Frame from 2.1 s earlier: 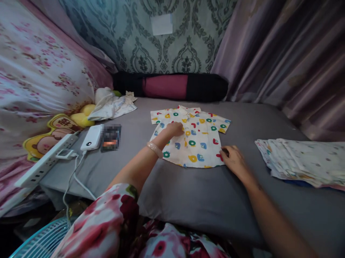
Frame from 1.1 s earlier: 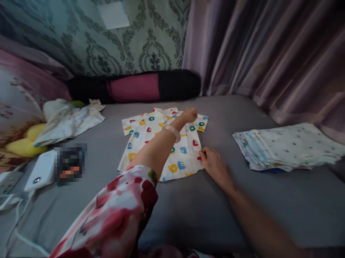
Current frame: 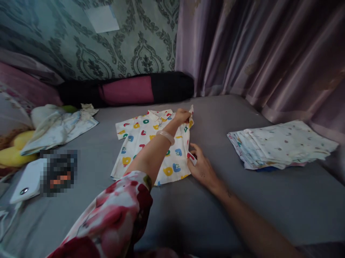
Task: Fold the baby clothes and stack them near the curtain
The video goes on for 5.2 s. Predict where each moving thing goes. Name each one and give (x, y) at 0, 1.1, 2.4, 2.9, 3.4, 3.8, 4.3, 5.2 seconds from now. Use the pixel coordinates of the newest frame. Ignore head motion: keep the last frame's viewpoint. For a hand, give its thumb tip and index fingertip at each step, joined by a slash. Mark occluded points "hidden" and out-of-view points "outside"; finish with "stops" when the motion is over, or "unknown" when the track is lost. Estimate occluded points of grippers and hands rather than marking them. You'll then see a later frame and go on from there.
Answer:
left hand: (191, 115)/(192, 117) (161, 118)/(158, 117) (166, 129)/(166, 117) (165, 130)/(167, 117) (166, 129)/(172, 121) (167, 130)/(173, 127) (166, 131)/(172, 126) (163, 128)/(164, 122)
right hand: (190, 159)/(189, 145) (176, 174)/(173, 165) (172, 119)/(175, 115) (171, 120)/(170, 119) (172, 113)/(172, 119) (172, 119)/(173, 119) (178, 110)/(177, 112) (165, 118)/(170, 113)

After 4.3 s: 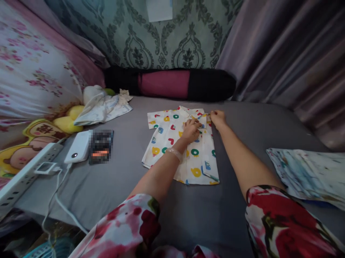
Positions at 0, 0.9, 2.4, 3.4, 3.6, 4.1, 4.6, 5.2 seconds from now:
left hand: (196, 131)/(203, 127) (193, 127)/(195, 121) (157, 138)/(155, 137) (152, 140)/(153, 143) (151, 141)/(152, 143) (151, 141)/(152, 143) (152, 141)/(151, 144) (163, 144)/(162, 146)
right hand: (211, 112)/(208, 113) (196, 118)/(200, 113) unknown

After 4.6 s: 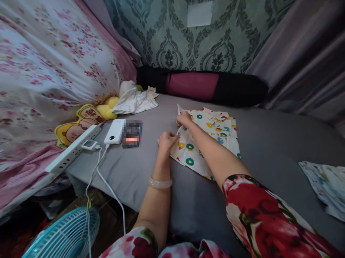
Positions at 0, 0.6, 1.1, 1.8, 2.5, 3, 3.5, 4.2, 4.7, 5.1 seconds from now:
white baby shirt with colorful letters: (206, 141) (211, 145) (215, 147) stops
left hand: (178, 136)/(176, 139) (190, 140)/(188, 142) (199, 145)/(195, 146) (200, 144)/(202, 139) (201, 150)/(202, 143) (200, 145)/(203, 140) stops
right hand: (177, 118)/(176, 118) (201, 115)/(200, 108) (211, 122)/(214, 114) (205, 120)/(205, 115) (207, 116)/(207, 113) (216, 119)/(217, 120) (216, 121)/(216, 120) (204, 118)/(204, 117) (197, 121)/(196, 120) (199, 114)/(198, 119)

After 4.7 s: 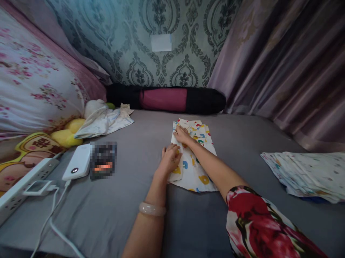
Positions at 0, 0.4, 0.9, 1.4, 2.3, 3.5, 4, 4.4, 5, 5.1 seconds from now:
right hand: (175, 132)/(174, 132) (175, 126)/(175, 130) (173, 130)/(174, 126) (170, 127)/(172, 123) unknown

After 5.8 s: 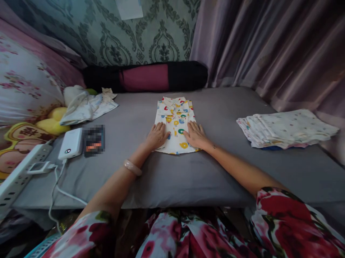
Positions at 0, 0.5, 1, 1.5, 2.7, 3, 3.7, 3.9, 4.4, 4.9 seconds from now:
left hand: (169, 132)/(166, 125) (170, 135)/(166, 127) (173, 142)/(167, 131) (160, 147)/(163, 141) (153, 141)/(157, 142) (153, 145)/(158, 140) (157, 135)/(157, 138) (157, 132)/(154, 138) (158, 130)/(156, 135) (154, 131)/(152, 128)
right hand: (184, 131)/(187, 123) (184, 134)/(188, 126) (183, 142)/(186, 131) (195, 145)/(191, 141) (201, 140)/(195, 140) (202, 145)/(194, 140) (197, 135)/(195, 137) (197, 131)/(198, 137) (197, 130)/(196, 132) (199, 131)/(197, 127)

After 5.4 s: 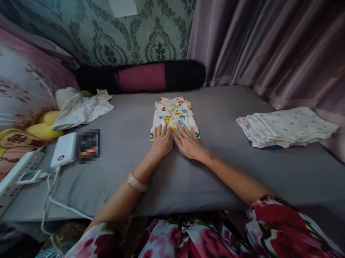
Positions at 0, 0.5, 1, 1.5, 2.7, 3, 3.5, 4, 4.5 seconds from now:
left hand: (172, 136)/(171, 128) (172, 136)/(171, 127) (173, 136)/(171, 128) (174, 137)/(171, 128) (167, 133)/(162, 125) (165, 134)/(159, 127) (166, 134)/(161, 126) (173, 140)/(167, 128) (175, 140)/(176, 135)
right hand: (176, 139)/(173, 130) (174, 140)/(171, 130) (175, 140)/(172, 131) (177, 140)/(173, 131) (185, 134)/(186, 124) (186, 133)/(190, 125) (186, 133)/(188, 124) (183, 136)/(183, 127) (183, 136)/(184, 127)

